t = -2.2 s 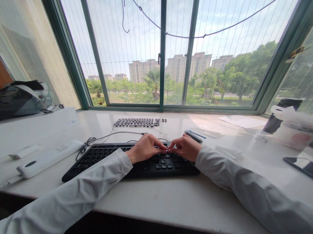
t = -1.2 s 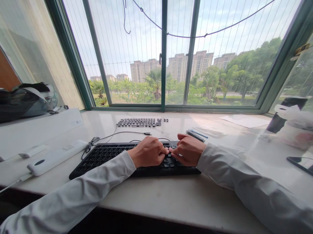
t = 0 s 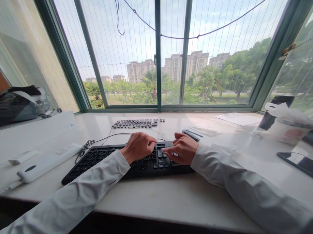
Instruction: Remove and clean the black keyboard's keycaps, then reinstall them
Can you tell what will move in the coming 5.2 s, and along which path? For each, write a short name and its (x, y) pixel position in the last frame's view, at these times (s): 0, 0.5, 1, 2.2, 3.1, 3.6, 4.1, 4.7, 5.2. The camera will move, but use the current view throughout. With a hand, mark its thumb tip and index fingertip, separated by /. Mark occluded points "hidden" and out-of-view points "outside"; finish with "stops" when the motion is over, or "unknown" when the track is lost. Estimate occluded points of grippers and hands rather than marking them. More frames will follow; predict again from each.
small black keycap: (163, 121) (163, 121) (163, 121) hidden (166, 121) (163, 138) (163, 142) (163, 146) (164, 146)
left hand: (151, 142)/(157, 143) (150, 139)/(154, 140) (160, 124)/(157, 125) (164, 122)/(164, 122) (166, 122)/(164, 124) (162, 140)/(159, 141) (164, 144)/(162, 142) (159, 148)/(164, 148) (155, 151)/(164, 149)

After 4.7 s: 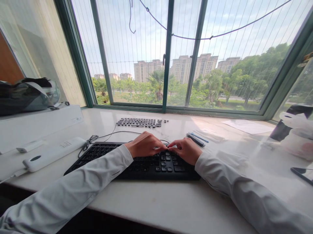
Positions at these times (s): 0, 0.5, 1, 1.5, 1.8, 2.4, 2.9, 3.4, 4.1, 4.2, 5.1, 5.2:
small black keycap: (165, 122) (165, 122) (165, 122) (165, 122) (165, 122) (165, 122) (165, 122) (165, 122) hidden hidden (163, 133) (166, 137)
left hand: (163, 149)/(167, 150) (159, 152)/(167, 152) (162, 153)/(167, 153) (163, 154)/(167, 154) (161, 150)/(166, 149) (160, 142)/(162, 142) (160, 143)/(161, 142) (163, 129)/(160, 130) (167, 123)/(165, 122) (167, 123)/(165, 122) (159, 136)/(156, 139) (161, 140)/(159, 141)
right hand: (169, 148)/(168, 148) (170, 150)/(170, 152) (170, 154)/(173, 155) (169, 155)/(174, 157) (170, 151)/(172, 152) (170, 154)/(176, 159) (170, 156)/(177, 161) (167, 156)/(174, 157) (171, 149)/(176, 153) (171, 149)/(176, 153) (170, 140)/(171, 135) (168, 141)/(169, 135)

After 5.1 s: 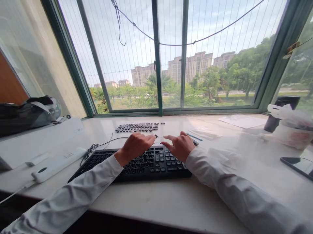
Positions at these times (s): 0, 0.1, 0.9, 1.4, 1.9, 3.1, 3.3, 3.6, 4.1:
small black keycap: (156, 136) (158, 140) (157, 146) (159, 149) stops
left hand: (152, 139)/(150, 142) (153, 143)/(152, 144) (157, 149)/(158, 144) (156, 154)/(159, 150) (157, 153)/(159, 151) (155, 153)/(161, 146) (155, 153)/(161, 149) stops
right hand: (162, 142)/(165, 137) (160, 143)/(163, 138) (160, 148)/(159, 145) (161, 149)/(162, 150) stops

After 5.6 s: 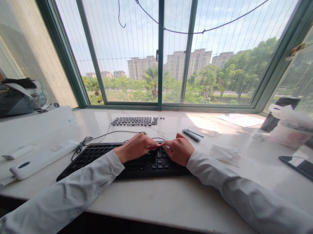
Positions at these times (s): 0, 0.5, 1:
left hand: (155, 148)/(160, 149) (153, 148)/(155, 154) (152, 148)/(159, 151)

